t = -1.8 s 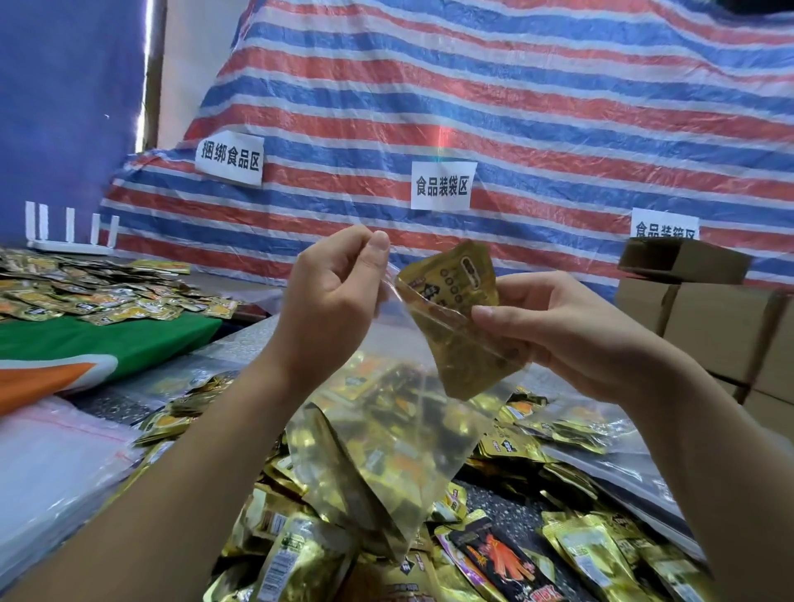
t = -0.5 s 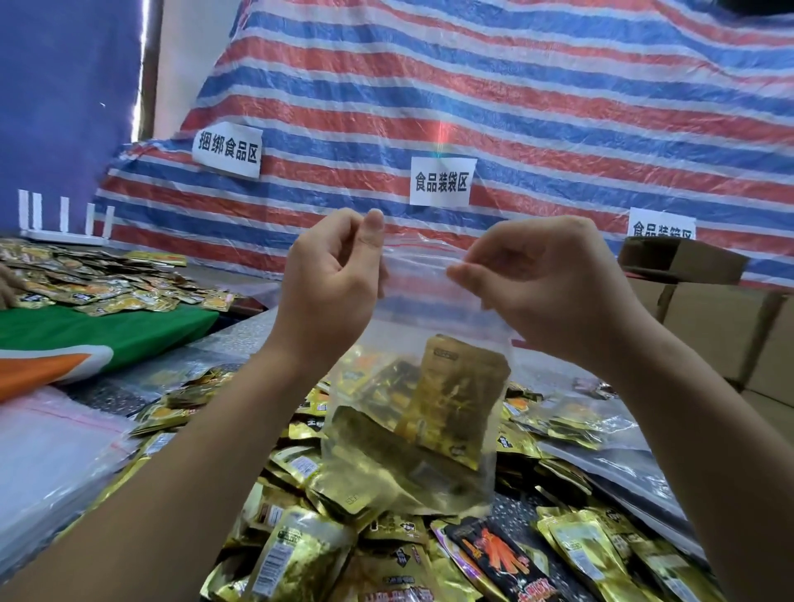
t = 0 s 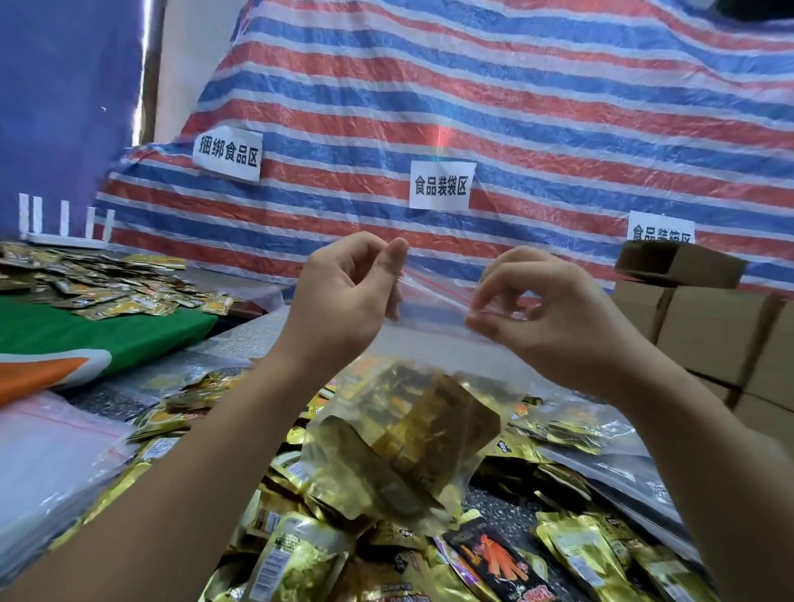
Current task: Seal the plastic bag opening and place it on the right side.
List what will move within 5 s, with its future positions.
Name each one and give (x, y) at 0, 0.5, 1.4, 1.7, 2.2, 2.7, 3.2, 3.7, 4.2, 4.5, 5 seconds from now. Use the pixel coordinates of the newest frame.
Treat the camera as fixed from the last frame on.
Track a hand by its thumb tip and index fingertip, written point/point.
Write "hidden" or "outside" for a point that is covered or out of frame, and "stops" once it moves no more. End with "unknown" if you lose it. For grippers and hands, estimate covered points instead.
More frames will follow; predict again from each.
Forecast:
clear zip plastic bag: (407, 397) (427, 419) (440, 379) (467, 396) (459, 406) (463, 419) (464, 420) (463, 421) (449, 426) (445, 425) (420, 404)
golden snack packet: (440, 432) (437, 464) (472, 435) (489, 461) (459, 474) (461, 491) (462, 493) (462, 496) (462, 490) (457, 487) (419, 459)
golden snack packet with barcode: (372, 474) (363, 498) (390, 472) (400, 485) (377, 503) (375, 522) (378, 523) (377, 523) (388, 523) (385, 519) (366, 503)
left hand: (403, 240)/(400, 281) (436, 265)/(439, 246) (421, 241)/(420, 283) (425, 242)/(434, 281) (435, 242)/(450, 283) (439, 251)/(440, 294) (446, 252)/(443, 293) (450, 262)/(444, 298) (443, 268)/(440, 300) (433, 264)/(434, 296) (400, 246)/(405, 279)
right hand: (462, 319)/(467, 310) (429, 307)/(464, 329) (485, 262)/(493, 287) (480, 272)/(500, 303) (444, 268)/(449, 286) (440, 270)/(448, 288) (446, 271)/(451, 292) (443, 270)/(454, 298) (456, 294)/(462, 318) (472, 309)/(476, 330) (506, 341)/(511, 363)

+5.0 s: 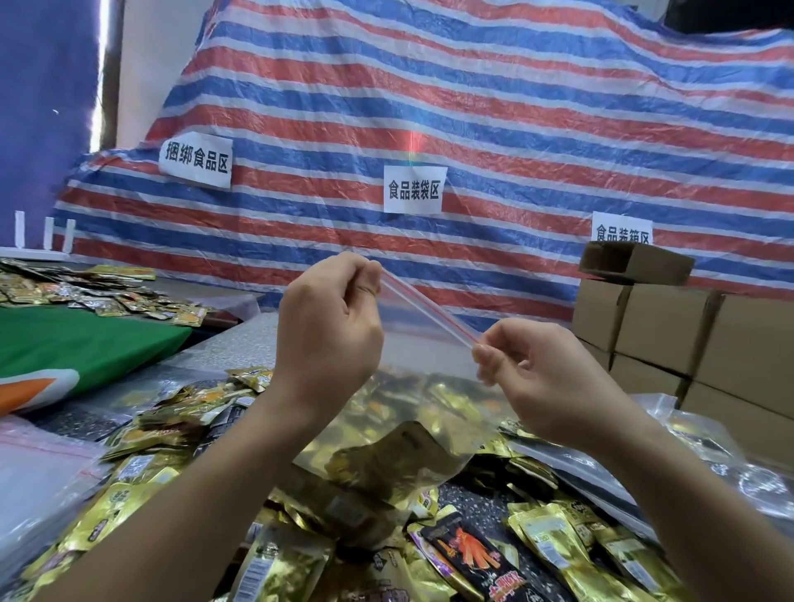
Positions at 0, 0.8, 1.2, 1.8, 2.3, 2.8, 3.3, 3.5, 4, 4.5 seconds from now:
clear zip plastic bag: (391, 410) (392, 414) (418, 411) (401, 441) (442, 449) (600, 352) (611, 430) (616, 434) (631, 435) (630, 426)
golden snack packet: (391, 462) (392, 463) (427, 460) (414, 496) (440, 474) (599, 384) (597, 414) (602, 415) (620, 411) (622, 407)
golden snack packet with barcode: (341, 506) (336, 508) (351, 500) (352, 501) (396, 494) (553, 365) hidden hidden hidden hidden
left hand: (366, 262)/(373, 292) (365, 260)/(373, 288) (373, 262)/(382, 302) (413, 295)/(412, 328) (469, 354)/(441, 347) (448, 352)/(439, 344) (452, 370)/(446, 365) (455, 374)/(449, 368) (457, 380)/(449, 380) (457, 385)/(447, 398)
right hand: (469, 347)/(474, 367) (487, 369)/(500, 389) (492, 335)/(485, 351) (353, 464)/(386, 446) (422, 416)/(413, 418) (594, 360)/(583, 363) (613, 429)/(605, 402) (583, 435)/(604, 403) (596, 411)/(643, 442) (551, 462)/(560, 407)

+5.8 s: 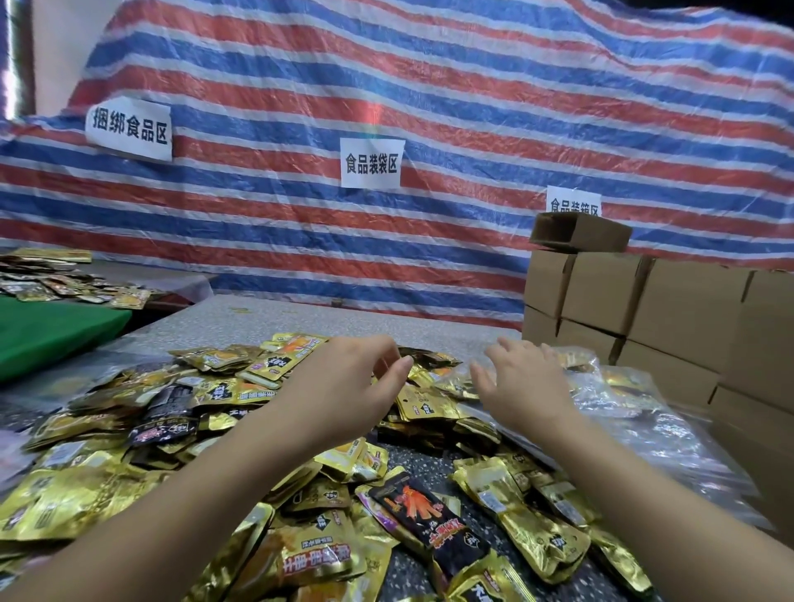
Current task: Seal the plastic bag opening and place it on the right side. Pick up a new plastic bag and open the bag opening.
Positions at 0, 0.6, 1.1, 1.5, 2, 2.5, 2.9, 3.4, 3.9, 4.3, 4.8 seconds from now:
clear zip plastic bag: hidden hidden outside outside outside outside (85, 377) (316, 351) (361, 384) (360, 406) (372, 357)
left hand: (412, 353)/(400, 367) (387, 332)/(375, 353) (291, 330)/(285, 353) (65, 401)/outside (17, 443)/(2, 472) outside (67, 338)/(95, 339) (302, 286)/(326, 286) (352, 361)/(364, 335) (353, 370)/(362, 335) (339, 347)/(348, 364)
right hand: (471, 359)/(483, 355) (406, 281)/(396, 309) (374, 306)/(362, 320) (383, 300)/(369, 313) (382, 306)/(369, 321) (380, 311)/(368, 324) (375, 312)/(363, 327) (384, 303)/(367, 329) (368, 302)/(355, 352) (360, 334)/(346, 356) (355, 331)/(348, 355)

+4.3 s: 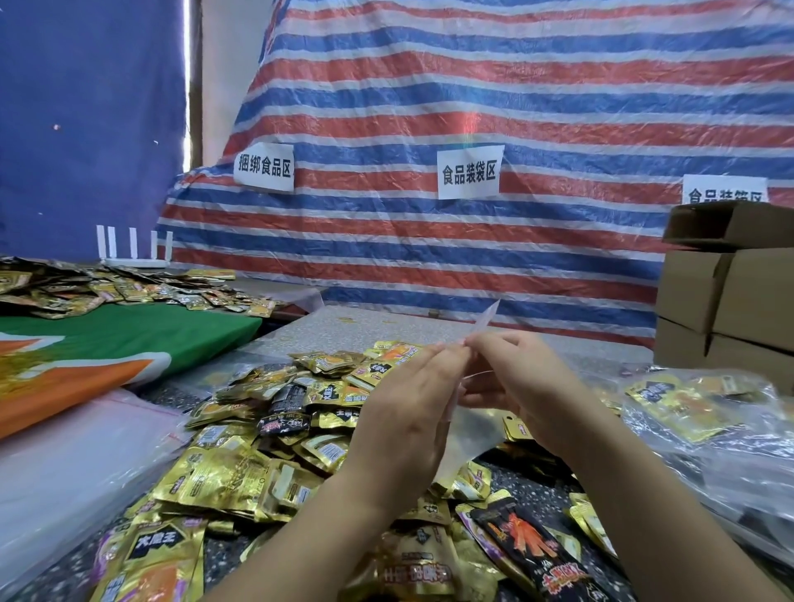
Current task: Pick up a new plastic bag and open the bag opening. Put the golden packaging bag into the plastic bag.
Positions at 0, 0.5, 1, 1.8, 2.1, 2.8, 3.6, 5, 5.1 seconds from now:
clear zip plastic bag: (469, 416) (483, 362) (492, 375) (473, 388) (451, 369) (461, 355) (456, 343) hidden (499, 395)
golden snack packet: hidden hidden hidden hidden hidden hidden (536, 422) (552, 370) (570, 364)
left hand: (455, 379)/(464, 343) (440, 354)/(450, 372) (431, 357)/(436, 390) (421, 359)/(423, 396) (379, 342)/(387, 379) (502, 418)/(476, 358) (389, 326)/(396, 344) (341, 301)/(352, 346) (353, 308)/(354, 353)
right hand: (462, 342)/(447, 364) (457, 339)/(450, 363) (433, 369)/(437, 396) (430, 370)/(438, 399) (504, 331)/(506, 360) (492, 337)/(510, 369) (557, 302)/(526, 352) (570, 348)/(554, 365) (607, 343)/(582, 357)

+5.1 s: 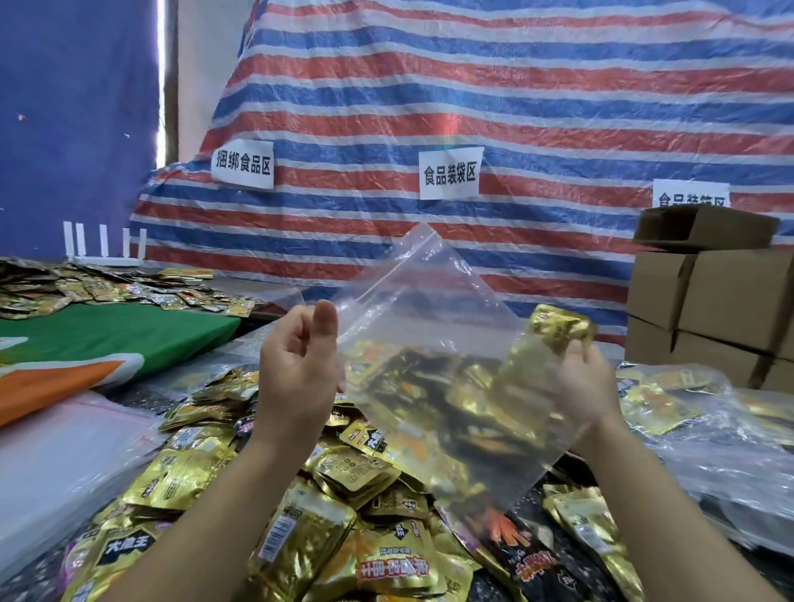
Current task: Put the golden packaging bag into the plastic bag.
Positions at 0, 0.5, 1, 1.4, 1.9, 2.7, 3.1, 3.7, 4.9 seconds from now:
clear zip plastic bag: (447, 379) (437, 381) (492, 440) (490, 437) (473, 440) (479, 457) (492, 487) (459, 398) (430, 479)
golden snack packet: (543, 360) (554, 340) (560, 297) (506, 295) (487, 378) (480, 420) (492, 488) (451, 463) (399, 558)
left hand: (329, 306)/(331, 351) (334, 305)/(319, 350) (429, 371)/(402, 413) (425, 372)/(400, 409) (407, 357)/(383, 397) (406, 347)/(401, 392) (427, 371)/(412, 404) (423, 270)/(405, 313) (381, 354)/(375, 393)
right hand: (579, 340)/(556, 353) (565, 326)/(543, 322) (569, 273)/(545, 256) (518, 284)/(495, 259) (492, 378)/(457, 345) (453, 375)/(449, 381) (446, 441)/(464, 444) (471, 303)/(488, 333) (447, 355)/(447, 378)

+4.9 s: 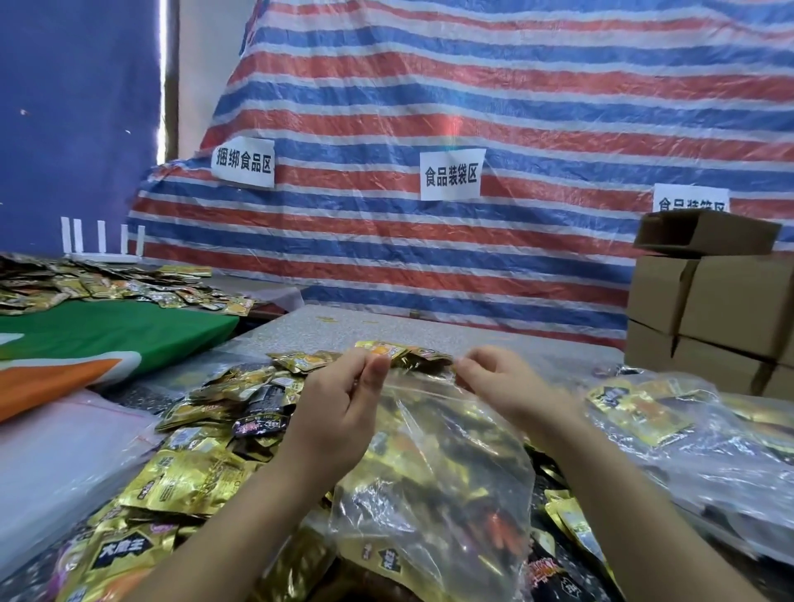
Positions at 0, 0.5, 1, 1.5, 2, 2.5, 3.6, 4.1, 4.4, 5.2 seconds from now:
clear zip plastic bag: (434, 484) (422, 503) (426, 503) (430, 506) (432, 505) (436, 506) (441, 509) (438, 517) (439, 517) (461, 482)
golden snack packet: (403, 565) (406, 571) (403, 577) (401, 579) (402, 581) (404, 583) (402, 582) (401, 587) (403, 587) (434, 553)
golden snack packet with black logo: hidden hidden hidden (439, 392) (441, 405) (495, 392) (471, 353) (465, 421) (478, 454) (471, 473)
left hand: (385, 356)/(378, 396) (383, 359)/(374, 400) (381, 356)/(371, 403) (388, 366)/(373, 407) (389, 369)/(372, 409) (395, 371)/(377, 413) (390, 365)/(375, 408) (401, 360)/(388, 411) (412, 370)/(398, 410) (416, 331)/(416, 372)

